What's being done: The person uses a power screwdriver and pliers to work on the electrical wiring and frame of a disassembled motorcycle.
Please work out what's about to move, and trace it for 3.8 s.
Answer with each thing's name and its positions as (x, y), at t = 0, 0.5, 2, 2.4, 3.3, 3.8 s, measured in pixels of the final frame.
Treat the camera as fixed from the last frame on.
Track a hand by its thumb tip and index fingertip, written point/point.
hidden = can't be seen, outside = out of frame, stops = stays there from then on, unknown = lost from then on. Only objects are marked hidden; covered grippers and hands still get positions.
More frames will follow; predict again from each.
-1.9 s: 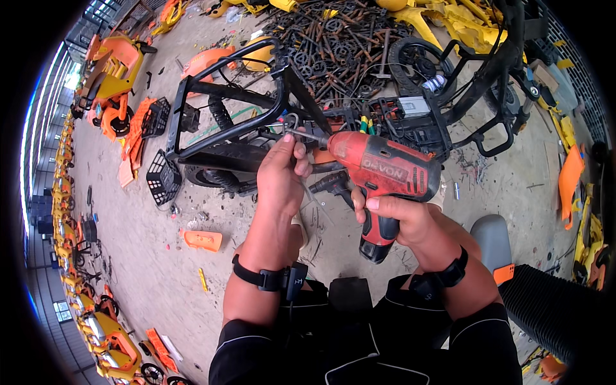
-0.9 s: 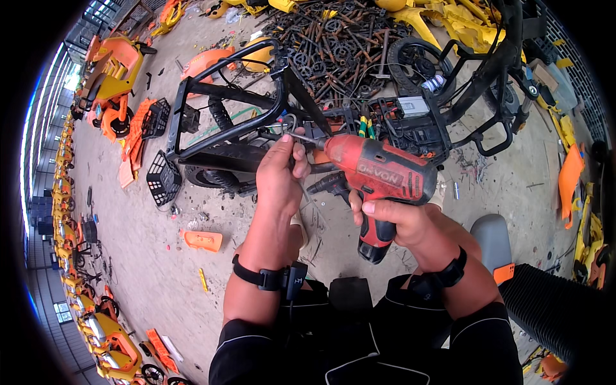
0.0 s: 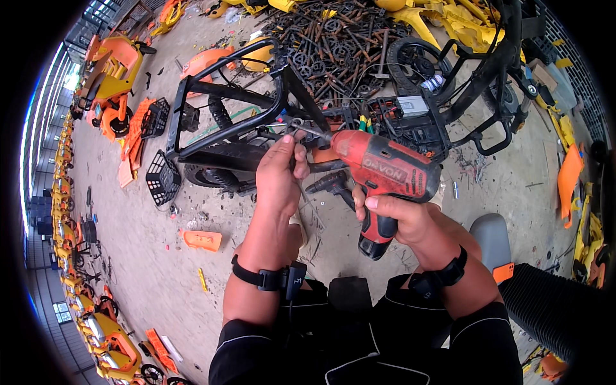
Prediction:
left hand: (288, 137)/(305, 133) (288, 138)/(304, 134) (276, 133)/(302, 127) (275, 134)/(301, 125) (275, 134)/(298, 124) (275, 133)/(296, 123)

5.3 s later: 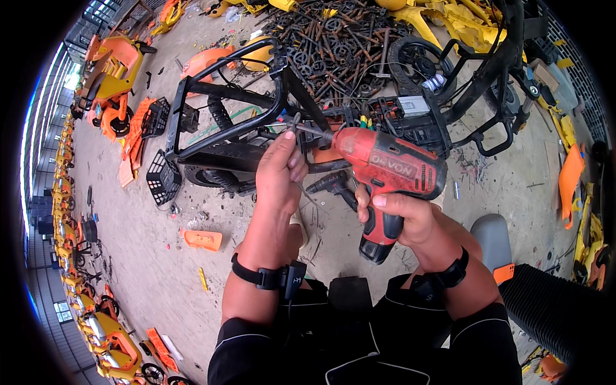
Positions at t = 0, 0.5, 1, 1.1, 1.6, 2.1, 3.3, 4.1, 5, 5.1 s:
red cordless power screwdriver: (388, 167) (396, 162) (401, 161) (402, 160) (401, 162) (390, 159) (397, 164) (390, 172) (385, 170) (387, 167)
hooked metal rod: (292, 145) (292, 144) (297, 144) (298, 144) (300, 140) (295, 133) hidden (293, 147) stops
left hand: (289, 132)/(295, 143) (286, 133)/(301, 130) (292, 134)/(307, 132) (293, 134)/(307, 133) (296, 133)/(312, 131) (293, 124)/(299, 135) unknown
right hand: (379, 200)/(362, 174) (389, 194)/(366, 163) (393, 194)/(371, 163) (393, 194)/(371, 163) (391, 195)/(373, 165) (382, 193)/(363, 164) (388, 199)/(366, 167) (379, 207)/(362, 175) (376, 205)/(359, 176) (377, 201)/(360, 173)

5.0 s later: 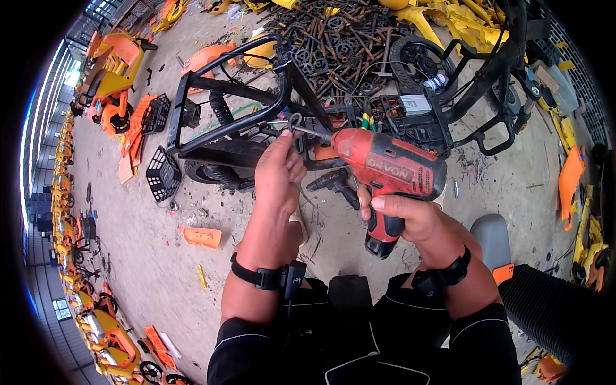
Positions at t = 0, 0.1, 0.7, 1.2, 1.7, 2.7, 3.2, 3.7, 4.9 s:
red cordless power screwdriver: (388, 167) (390, 163) (421, 140) (444, 145) (423, 148) (418, 154) (420, 153) (423, 151) (419, 144)
hooked metal rod: (292, 141) (293, 141) (302, 145) (334, 149) (347, 153) (321, 163) (323, 172) (328, 172) (340, 159)
left hand: (285, 134)/(301, 132) (286, 132)/(303, 132) (304, 142)/(309, 140) (338, 146)/(332, 127) (344, 139)/(350, 126) (327, 153)/(331, 150) (325, 133)/(329, 140) (332, 135)/(342, 141) (346, 161)/(335, 159)
right hand: (379, 201)/(362, 173) (380, 198)/(363, 170) (411, 153)/(401, 128) (444, 124)/(435, 123) (417, 128)/(412, 129) (412, 133)/(411, 134) (415, 131)/(415, 133) (417, 131)/(417, 132) (413, 126)/(413, 127)

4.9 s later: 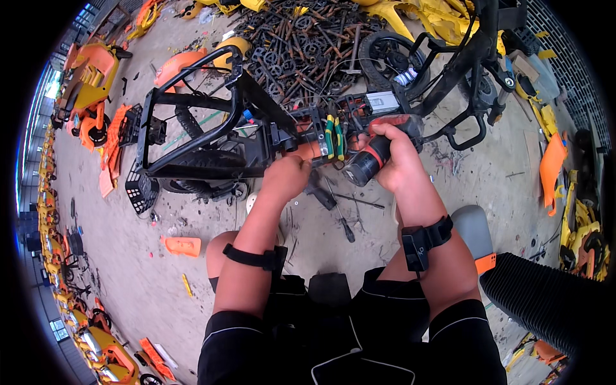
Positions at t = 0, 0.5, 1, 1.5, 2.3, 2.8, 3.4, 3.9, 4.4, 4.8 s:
red cordless power screwdriver: (382, 144) (391, 144) (399, 140) (398, 142) (392, 142) (410, 112) (375, 168) (365, 164) stops
hooked metal rod: (304, 164) (317, 166) (327, 169) hidden hidden hidden hidden hidden hidden hidden
green and yellow pliers: (333, 132) (333, 132) (333, 132) (333, 132) (320, 121) (282, 144) (267, 148) (277, 147) (280, 150) (280, 151)
left hand: (310, 165)/(300, 164) (315, 161)/(310, 156) (326, 173)/(322, 152) (336, 161)/(319, 135) (327, 133)/(321, 117) (301, 164)/(304, 140) (278, 189)/(283, 143) (283, 182)/(284, 147) (287, 183)/(285, 147) (291, 182)/(289, 148)
right hand: (375, 127)/(376, 127) (387, 125)/(387, 125) (400, 119)/(396, 121) (398, 118)/(396, 120) (396, 120)/(391, 121) (399, 122)/(389, 98) (369, 208)/(348, 147) (358, 197)/(340, 151) (352, 201)/(336, 156) (358, 199)/(341, 156)

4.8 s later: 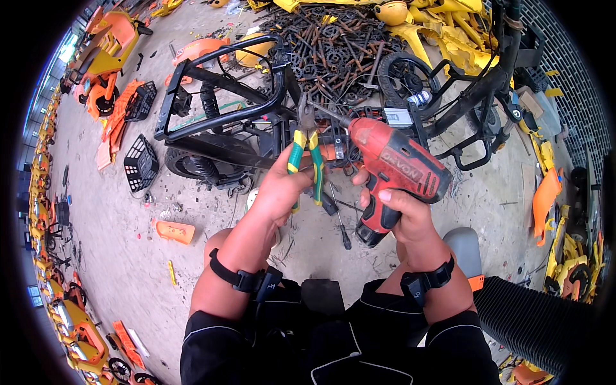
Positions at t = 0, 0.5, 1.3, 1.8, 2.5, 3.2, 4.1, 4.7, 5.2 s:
red cordless power screwdriver: (394, 167) (395, 164) (402, 164) (406, 179) (395, 172) (398, 173) (399, 172) (400, 170) (400, 165)
green and yellow pliers: (306, 144) (304, 143) (299, 146) (292, 158) stops
left hand: (315, 174)/(316, 142) (309, 184)/(313, 141) (300, 186)/(300, 140) (297, 193)/(308, 158) (294, 194)/(298, 153) stops
right hand: (386, 194)/(371, 155) (388, 191)/(373, 151) (399, 192)/(380, 154) (401, 215)/(390, 167) (390, 204)/(372, 161) (388, 204)/(380, 155) (392, 203)/(374, 164) (393, 201)/(373, 162) (401, 193)/(373, 159)

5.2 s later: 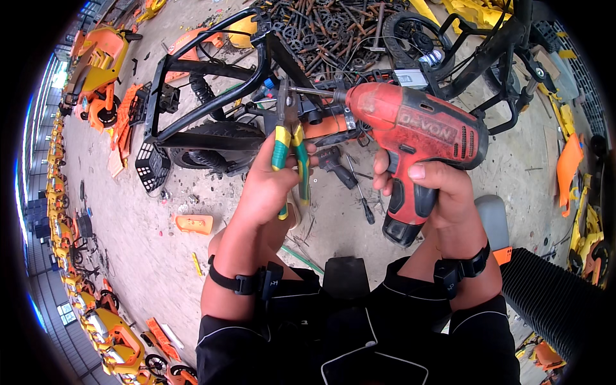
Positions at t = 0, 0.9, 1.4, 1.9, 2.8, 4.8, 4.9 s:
right hand: (420, 171)/(384, 129) (411, 172)/(380, 132) (411, 172)/(380, 132) (413, 171)/(386, 131) (401, 170)/(383, 137) (397, 177)/(382, 147) (397, 177)/(382, 147)

